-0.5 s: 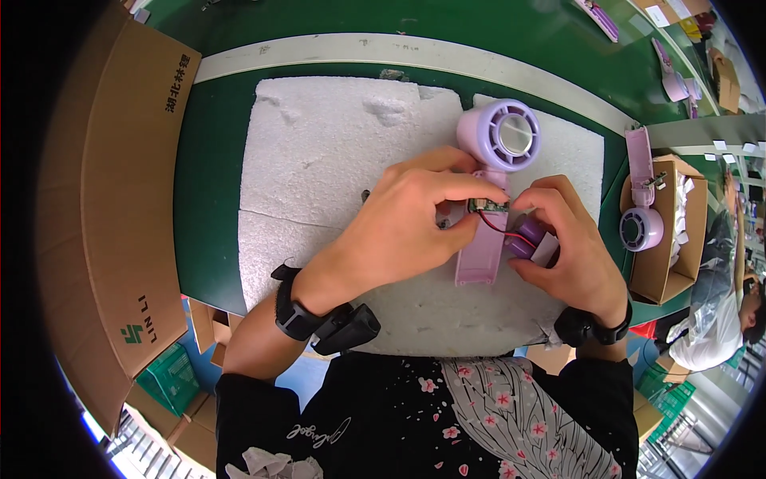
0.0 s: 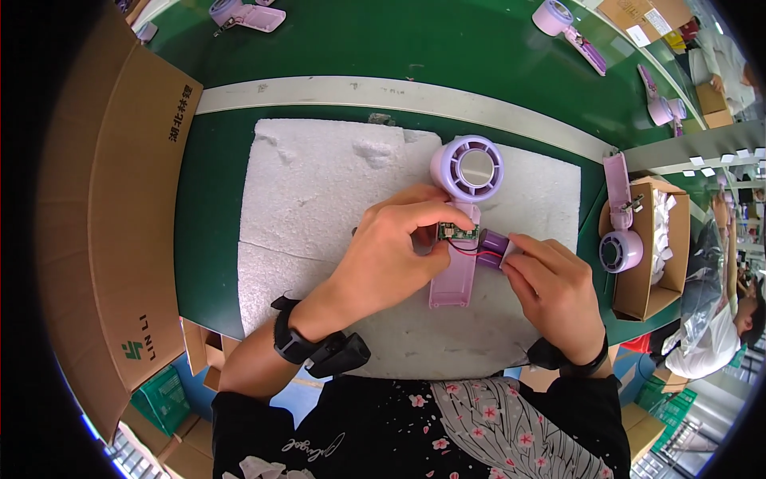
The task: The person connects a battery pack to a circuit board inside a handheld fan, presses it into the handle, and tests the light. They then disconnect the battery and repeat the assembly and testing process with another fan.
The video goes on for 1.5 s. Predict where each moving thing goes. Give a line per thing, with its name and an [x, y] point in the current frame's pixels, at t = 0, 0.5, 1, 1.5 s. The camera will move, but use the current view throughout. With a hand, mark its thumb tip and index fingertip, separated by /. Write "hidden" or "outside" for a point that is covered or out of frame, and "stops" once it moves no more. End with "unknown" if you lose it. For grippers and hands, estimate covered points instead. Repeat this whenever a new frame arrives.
white adhesive backing paper: [510, 253] [509, 253] [498, 246] [584, 229]
left hand: [438, 249]/[465, 229] [441, 244]/[468, 227] [433, 240]/[460, 220] [426, 242]/[452, 220]
right hand: [510, 275]/[515, 264] [509, 271]/[515, 258] [501, 271]/[504, 262] [594, 243]/[596, 233]

